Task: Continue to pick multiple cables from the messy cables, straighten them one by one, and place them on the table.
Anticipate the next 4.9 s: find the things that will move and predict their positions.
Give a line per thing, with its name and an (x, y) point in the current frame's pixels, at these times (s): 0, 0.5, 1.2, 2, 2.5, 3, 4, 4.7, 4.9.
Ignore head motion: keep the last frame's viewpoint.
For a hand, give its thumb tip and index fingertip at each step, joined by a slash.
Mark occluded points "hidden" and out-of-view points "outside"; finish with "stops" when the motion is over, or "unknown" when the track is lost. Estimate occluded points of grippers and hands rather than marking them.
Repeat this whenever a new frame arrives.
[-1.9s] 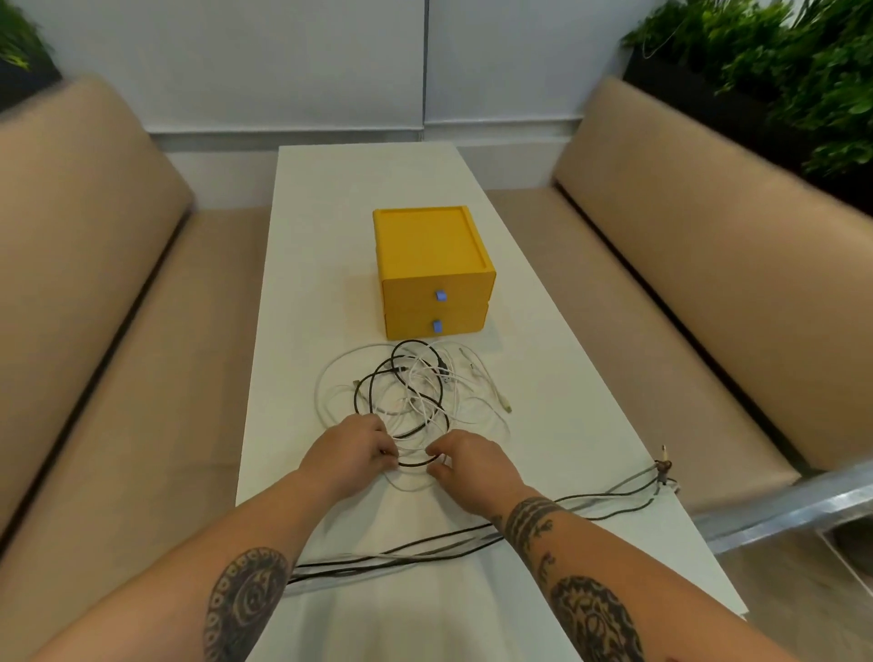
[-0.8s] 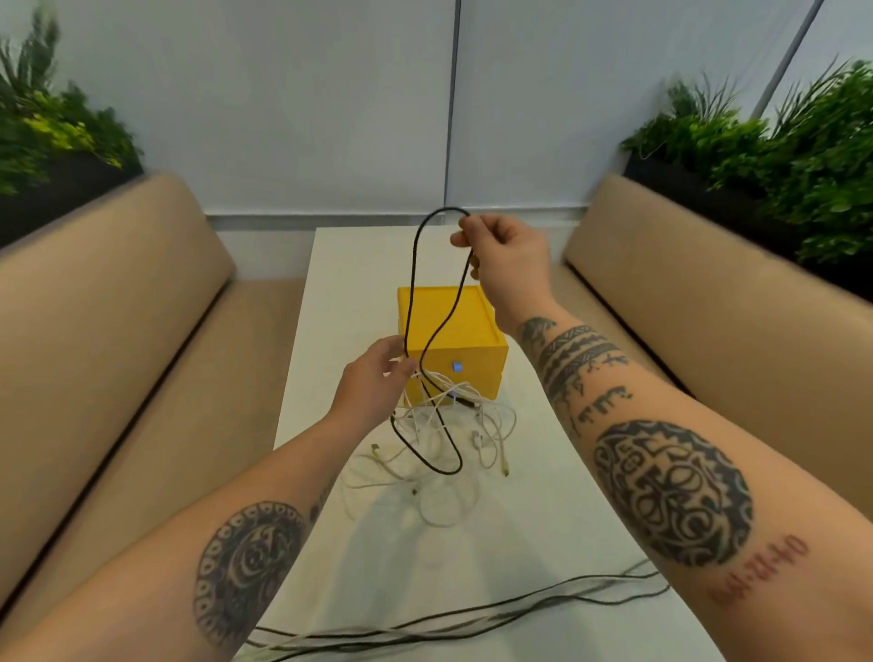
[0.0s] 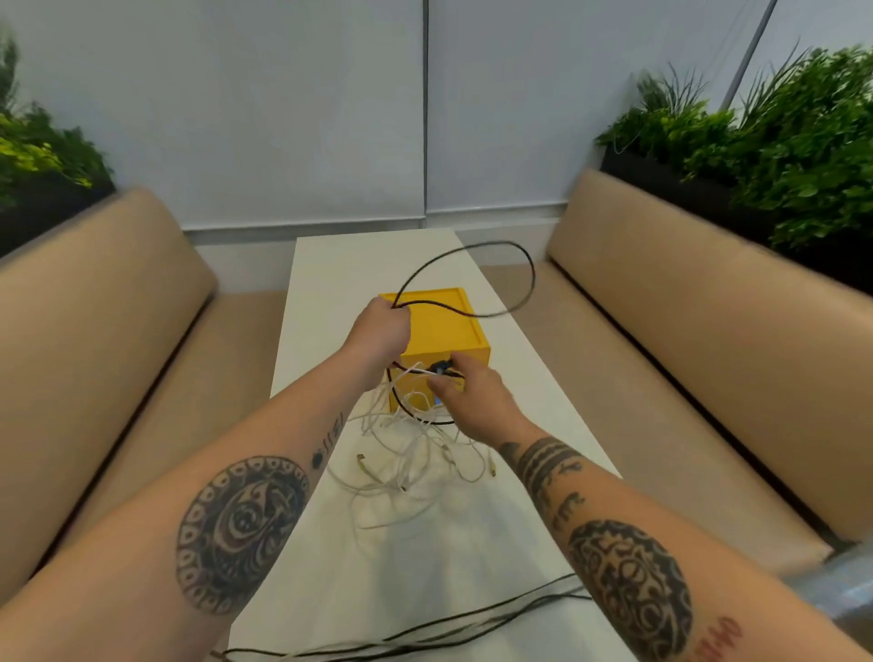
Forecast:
black cable: (491, 244) (433, 252) (418, 173) (442, 283) (448, 281) (480, 314) (451, 310) (405, 336) (400, 337)
tangle of white cables: (409, 440) (413, 453) (414, 445) (420, 445) (421, 450) (418, 458) (423, 463) stops
left hand: (401, 308)/(406, 318) (386, 298)/(394, 303) (368, 222)/(381, 229) (406, 382)/(411, 389) (409, 363)/(420, 366) (369, 432)/(378, 431) (412, 288)/(428, 301) (300, 338)/(324, 341) (312, 342)/(329, 351)
right hand: (428, 374)/(452, 351) (414, 393)/(422, 391) (407, 338)/(398, 352) (446, 300)/(431, 307) (451, 298)/(438, 305) (522, 251)/(504, 250) (446, 285)/(434, 298) (475, 333)/(474, 346) (476, 314)/(463, 330)

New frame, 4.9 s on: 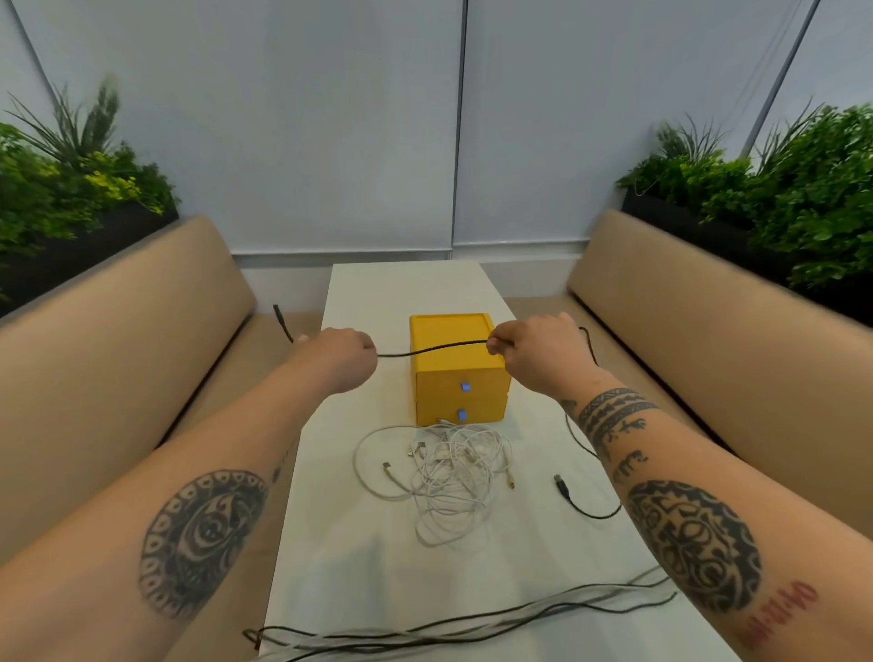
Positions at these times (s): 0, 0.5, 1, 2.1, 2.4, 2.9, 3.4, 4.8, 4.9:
black cable: (436, 348) (459, 321) (446, 349) (471, 570) (469, 595) (481, 599) (483, 616) (469, 602) (469, 602)
thick white cable: (360, 444) (360, 444) (360, 444) (360, 444) (360, 444) (360, 444) (360, 444) (384, 436) (407, 430)
left hand: (360, 349)/(372, 359) (425, 305)/(420, 330) (326, 329)/(327, 347) (278, 572)/(284, 590) (273, 604)/(284, 623) (403, 638)/(387, 588) (407, 604)/(399, 593) (405, 469)/(406, 475) (406, 441)/(409, 446)
right hand: (504, 331)/(492, 344) (487, 319)/(489, 327) (561, 352)/(559, 368) (630, 550)/(639, 560) (627, 571)/(629, 580) (550, 626)/(533, 590) (551, 615)/(536, 600) (437, 511)/(434, 497) (441, 484)/(437, 471)

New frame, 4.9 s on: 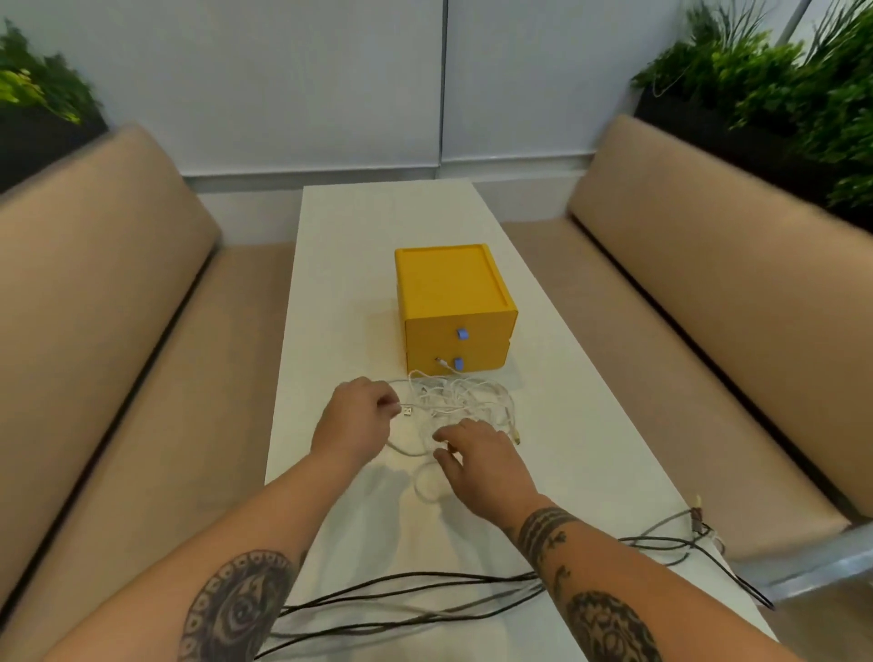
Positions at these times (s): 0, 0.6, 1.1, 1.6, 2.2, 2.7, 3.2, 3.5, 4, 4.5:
thick white cable: (396, 385) (426, 258) (438, 171) (473, 137) (556, 180) (486, 236) (501, 232) (499, 299) (471, 312) (453, 335)
left hand: (394, 401)/(399, 407) (404, 265)/(408, 264) (391, 300)/(383, 283) (413, 273)/(391, 247) (418, 235)/(422, 259) (468, 238)/(465, 260) (394, 320)/(407, 336) (395, 317)/(402, 330) (468, 300)/(472, 292) (394, 336)/(409, 351)
right hand: (436, 449)/(432, 434) (450, 284)/(444, 302) (464, 200)/(447, 220) (497, 158)/(474, 176) (609, 236)/(584, 244) (492, 236)/(481, 229) (573, 202)/(554, 228) (587, 293)/(571, 313) (491, 313)/(477, 327) (494, 327)/(495, 339)

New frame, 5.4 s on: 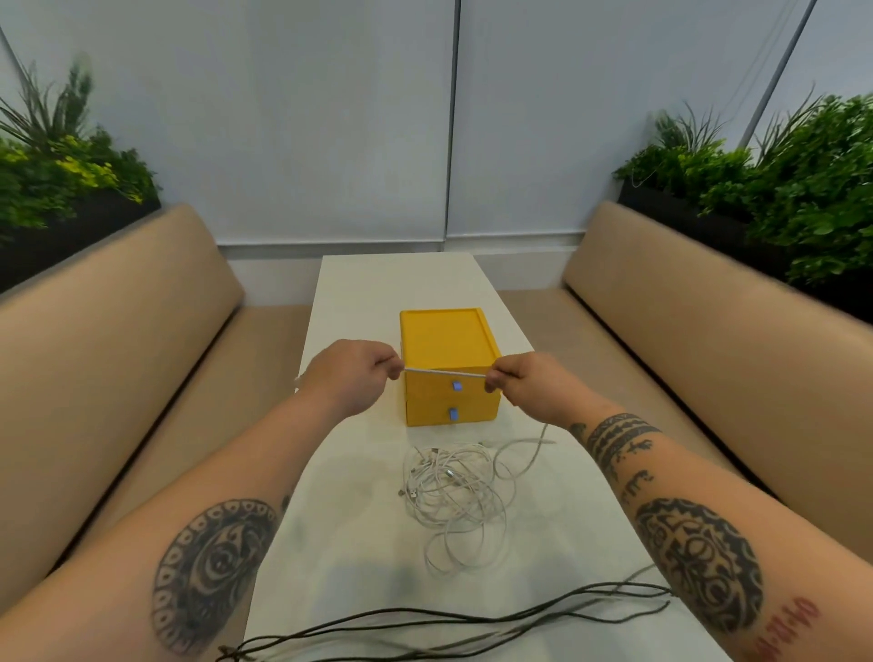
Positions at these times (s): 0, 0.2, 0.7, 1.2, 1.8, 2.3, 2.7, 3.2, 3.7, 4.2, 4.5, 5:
thick white cable: (450, 373) (448, 371) (454, 355) (453, 355) (464, 358) (476, 382) (472, 411) (460, 475) (464, 474) (479, 545) (477, 620) (456, 623)
left hand: (385, 357)/(391, 381) (376, 358)/(380, 386) (403, 341)/(398, 366) (387, 338)/(393, 362) (389, 328)/(385, 355) (381, 346)/(378, 371) (346, 368)/(334, 386) (353, 374)/(345, 393) (285, 471)/(280, 497) (267, 573)/(273, 594) (274, 630)/(287, 643) (382, 661)/(371, 597)
right hand: (494, 369)/(490, 392) (503, 367)/(503, 391) (496, 354)/(500, 380) (507, 364)/(508, 387) (534, 371)/(537, 394) (574, 408)/(570, 422) (610, 445)/(608, 465) (573, 467)/(581, 487) (619, 463)/(623, 483) (650, 510)/(653, 517) (643, 576)/(644, 588) (528, 639)/(508, 603)

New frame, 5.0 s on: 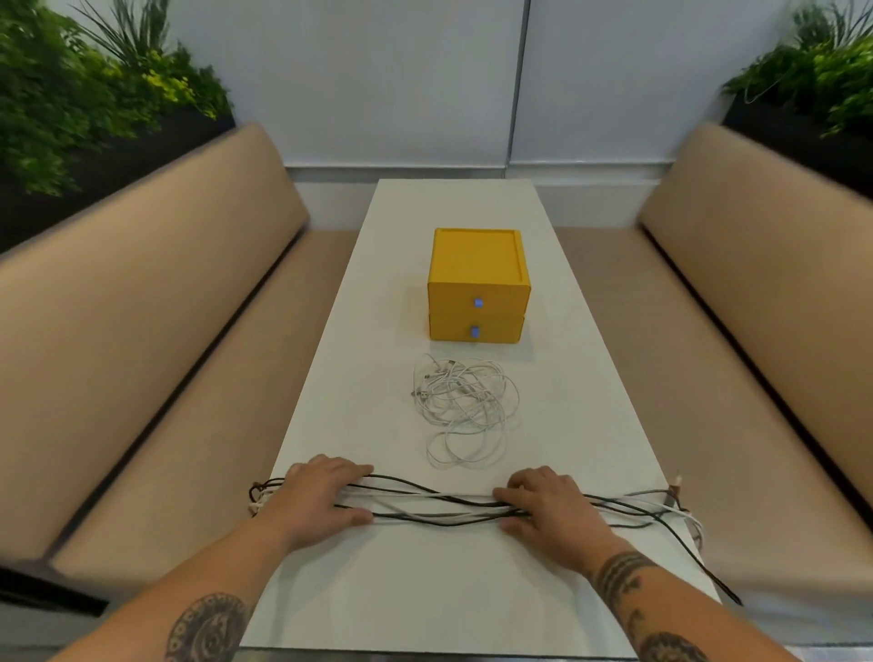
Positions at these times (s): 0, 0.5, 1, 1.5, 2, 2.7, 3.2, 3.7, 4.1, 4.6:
thin white cable: (468, 408) (468, 408) (468, 408) (468, 408) (458, 386) (447, 243) (478, 135) (485, 199) (477, 198) (493, 184)
tangle of white cables: (457, 394) (457, 394) (457, 394) (457, 394) (457, 394) (441, 358) (413, 337) (389, 339) (382, 362) (394, 363)
left hand: (372, 511)/(372, 466) (381, 509)/(376, 500) (387, 459)/(366, 481) (407, 412)/(403, 424) (417, 386)/(419, 398) (406, 312)/(402, 305) (430, 243)/(440, 256) (446, 185)/(453, 192) (446, 228)/(443, 245) (422, 215)/(428, 225)
right hand: (501, 521)/(492, 493) (504, 517)/(496, 500) (501, 519)/(497, 501) (503, 476)/(504, 495) (451, 401)/(453, 384) (490, 218)/(475, 236) (533, 95)/(511, 110) (556, 212)/(547, 225) (504, 193)/(487, 205) (569, 194)/(551, 206)

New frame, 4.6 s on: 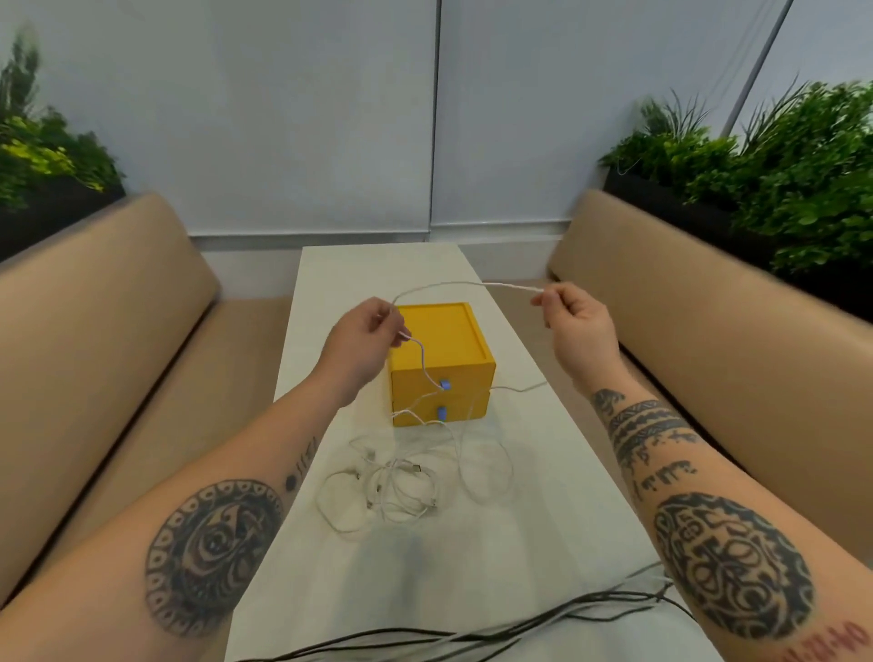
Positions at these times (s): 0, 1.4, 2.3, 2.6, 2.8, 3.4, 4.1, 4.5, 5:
thin white cable: (471, 283) (486, 334) (510, 281) (485, 312) (448, 322) (512, 245) (447, 390) (491, 421) (398, 450)
left hand: (397, 316)/(406, 327) (410, 302)/(422, 313) (381, 299)/(396, 312) (427, 243)/(432, 256) (403, 222)/(409, 237) (378, 329)/(394, 349) (420, 301)/(435, 301) (354, 314)/(363, 346) (333, 330)/(353, 334)
right hand: (550, 293)/(534, 305) (511, 321)/(514, 300) (606, 270)/(588, 269) (507, 318)/(483, 242) (521, 341)/(479, 286) (580, 225)/(554, 244) (434, 329)/(425, 359) (419, 308)/(408, 340) (404, 461)/(417, 469)

